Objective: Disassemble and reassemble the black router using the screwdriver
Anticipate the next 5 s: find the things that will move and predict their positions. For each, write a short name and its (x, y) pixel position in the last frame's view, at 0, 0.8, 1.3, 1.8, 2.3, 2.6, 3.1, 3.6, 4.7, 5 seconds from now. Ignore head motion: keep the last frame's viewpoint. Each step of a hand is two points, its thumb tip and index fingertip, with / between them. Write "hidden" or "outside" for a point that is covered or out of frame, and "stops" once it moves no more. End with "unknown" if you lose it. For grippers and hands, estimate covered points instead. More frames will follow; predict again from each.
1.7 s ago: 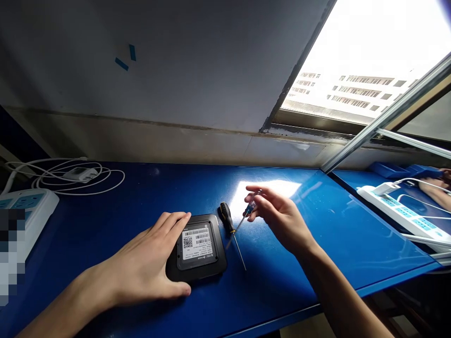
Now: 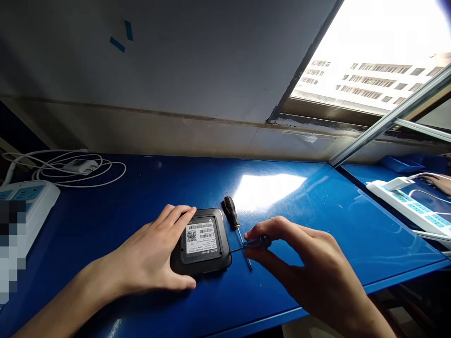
small blue-handled screwdriver: (252, 244) (266, 215) (257, 216) (242, 211) (256, 224) (267, 213) (263, 209) stops
left hand: (191, 278)/(197, 209) (190, 277)/(197, 209) (193, 277)/(195, 208) (190, 280)/(196, 209) (191, 284)/(195, 207) (193, 284)/(195, 207) (192, 276)/(197, 208) (192, 280)/(198, 208) (189, 286)/(199, 212) (185, 286)/(201, 212)
right hand: (242, 251)/(248, 242) (283, 219)/(281, 211) (270, 215)/(267, 210) (252, 205)/(251, 206) (268, 229)/(267, 224) (276, 225)/(281, 227) (238, 204)/(237, 211) (216, 202)/(217, 212) (207, 222)/(212, 208) (217, 283)/(214, 204)

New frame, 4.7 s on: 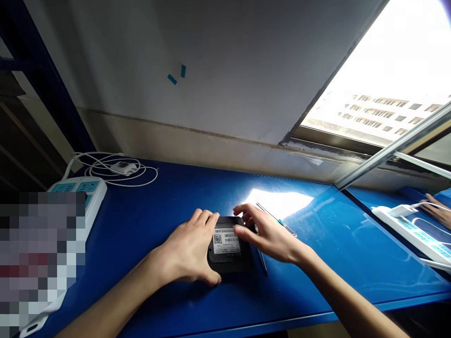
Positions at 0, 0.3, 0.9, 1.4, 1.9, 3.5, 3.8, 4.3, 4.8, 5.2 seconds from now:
black and yellow screwdriver: (263, 262) (263, 262) (263, 262) (263, 262) (263, 262) (263, 262) (263, 262) (263, 262) (257, 229) (263, 226)
black router cover with label: (228, 244) (225, 244) (227, 243) (254, 228) (251, 237) (226, 215) (235, 207) (236, 274) (234, 274) (232, 272)
left hand: (217, 283)/(222, 218) (213, 283)/(224, 219) (207, 278)/(216, 202) (138, 286)/(173, 212) (250, 270)/(265, 212) unknown
right hand: (232, 227)/(233, 216) (241, 284)/(235, 213) (240, 276)/(242, 208) (265, 257)/(274, 197) (251, 268)/(257, 198) (236, 241)/(229, 189) (244, 236)/(236, 182) (256, 324)/(235, 236) (246, 221)/(247, 211) (250, 214)/(249, 203)

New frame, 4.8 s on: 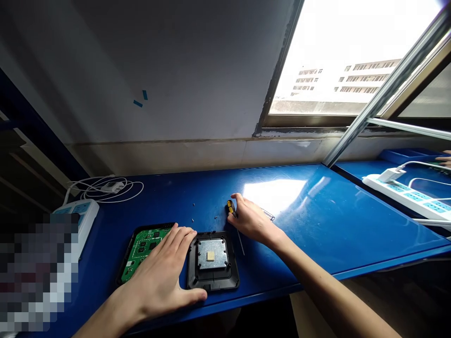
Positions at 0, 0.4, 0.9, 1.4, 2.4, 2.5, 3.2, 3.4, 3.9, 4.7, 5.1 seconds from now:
black and yellow screwdriver: (234, 218) (236, 212) (223, 200) (221, 202) (214, 206) (215, 205) (212, 202) (214, 204) (212, 207) (217, 208) (218, 205)
right hand: (225, 213)/(228, 203) (228, 205)/(227, 196) (236, 205)/(241, 181) (234, 207)/(238, 184) (226, 213)/(228, 194) (226, 212)/(228, 194) (219, 206)/(225, 194) (224, 203)/(227, 194) (223, 210)/(222, 198) (232, 210)/(222, 202) (234, 207)/(223, 197)

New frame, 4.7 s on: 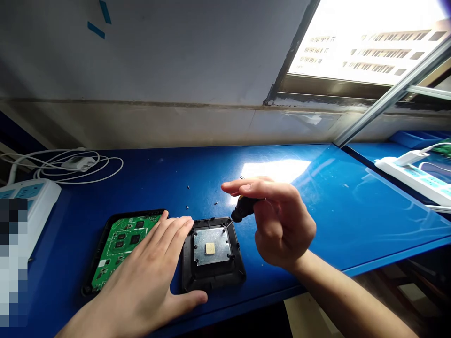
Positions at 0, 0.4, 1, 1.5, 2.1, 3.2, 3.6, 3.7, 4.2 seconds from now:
right hand: (251, 203)/(238, 193) (252, 199)/(239, 184) (236, 200)/(240, 186) (229, 208)/(239, 188) (228, 206)/(237, 190) (229, 210)/(236, 185) (243, 222)/(235, 190) (235, 216)/(238, 194) (244, 211)/(240, 188)

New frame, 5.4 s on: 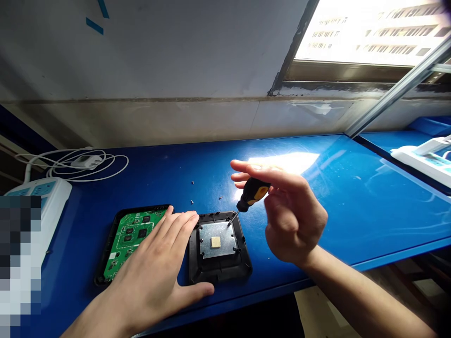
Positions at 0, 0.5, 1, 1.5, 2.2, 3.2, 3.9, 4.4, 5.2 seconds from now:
black and yellow screwdriver: (247, 200) (250, 201) (258, 187) (264, 198) (256, 214) (262, 227) (265, 231) (264, 230) (261, 226)
right hand: (257, 197)/(249, 171) (248, 202)/(251, 173) (275, 177)/(273, 151) (272, 178)/(268, 157) (252, 203)/(251, 188) (260, 222)/(251, 214) (278, 243)/(257, 220) (260, 244)/(262, 219) (276, 209)/(259, 205)

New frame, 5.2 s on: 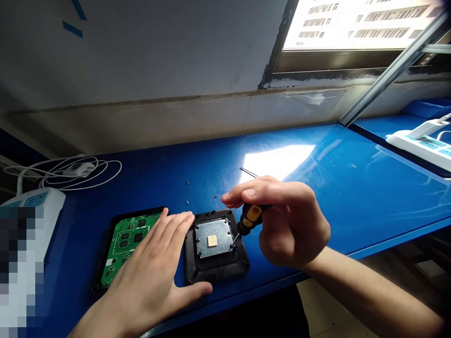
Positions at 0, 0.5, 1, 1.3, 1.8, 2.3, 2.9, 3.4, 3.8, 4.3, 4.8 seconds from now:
black and yellow screwdriver: (246, 223) (243, 221) (239, 215) (247, 229) (249, 231) (244, 228) (247, 223) (249, 227) (251, 225) (250, 231) (246, 231)
right hand: (262, 204)/(241, 202) (257, 205)/(235, 209) (248, 209)/(237, 205) (253, 243)/(240, 215) (244, 227)/(247, 217) (252, 230)/(240, 211) (274, 217)/(253, 202) (277, 227)/(251, 205) (269, 222)/(246, 206) (274, 252)/(240, 218) (251, 243)/(235, 208)

